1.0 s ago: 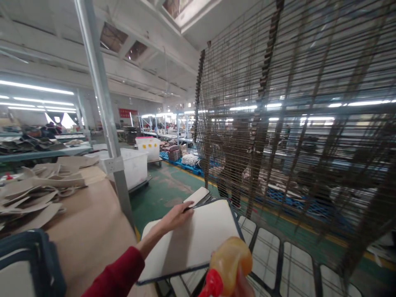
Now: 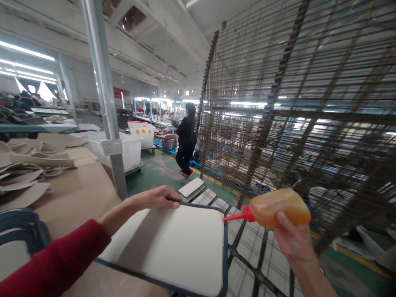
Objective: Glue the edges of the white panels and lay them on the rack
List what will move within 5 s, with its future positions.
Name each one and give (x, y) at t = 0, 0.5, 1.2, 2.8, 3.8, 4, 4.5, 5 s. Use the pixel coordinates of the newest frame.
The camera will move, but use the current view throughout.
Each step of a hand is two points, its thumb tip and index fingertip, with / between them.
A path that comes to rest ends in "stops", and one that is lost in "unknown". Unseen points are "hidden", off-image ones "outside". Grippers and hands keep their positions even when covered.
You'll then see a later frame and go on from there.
white panel with dark trim: (174, 238) (172, 248) (173, 254) (161, 244) (164, 254) (160, 256) (155, 260) (146, 270)
amber glue bottle with red nozzle: (276, 210) (284, 219) (296, 236) (296, 248) (268, 233) (261, 230) (244, 226) (231, 226)
right hand: (277, 209)/(283, 201) (286, 222)/(286, 203) (291, 243)/(291, 220) (292, 251)/(293, 239) (256, 235)/(272, 232) (255, 231)/(268, 221) (239, 227)/(250, 217) (224, 230)/(235, 217)

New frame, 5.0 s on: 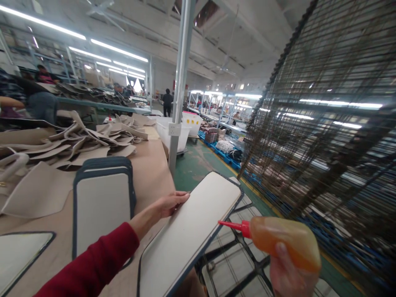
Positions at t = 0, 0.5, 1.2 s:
amber glue bottle with red nozzle: (282, 239) (274, 239) (266, 241)
left hand: (195, 198)/(193, 202) (191, 196)/(188, 200) (187, 192)/(185, 197)
right hand: (272, 239)/(287, 233) (263, 238)/(273, 232) (253, 247)/(255, 250)

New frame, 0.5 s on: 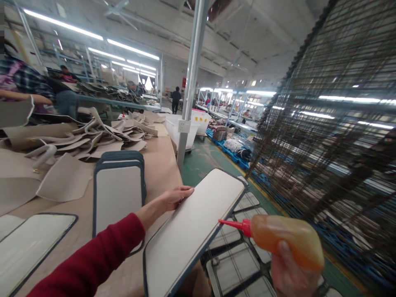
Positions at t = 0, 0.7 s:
amber glue bottle with red nozzle: (284, 239) (275, 241)
right hand: (272, 237)/(283, 232) (260, 246)/(263, 249)

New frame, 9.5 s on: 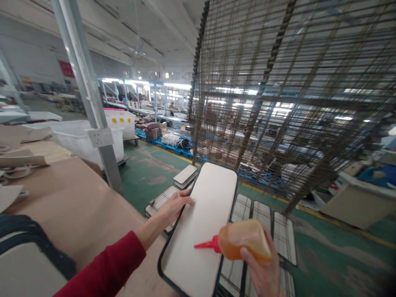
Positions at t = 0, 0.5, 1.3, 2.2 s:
white panel with dark trim: (201, 227) (201, 232) (192, 232) (179, 213)
left hand: (195, 205)/(200, 195) (194, 210)/(201, 197) (188, 208)/(194, 197) (172, 196)/(173, 186)
right hand: (246, 241)/(260, 221) (246, 237)/(259, 216) (250, 237)/(260, 218) (244, 232)/(249, 220)

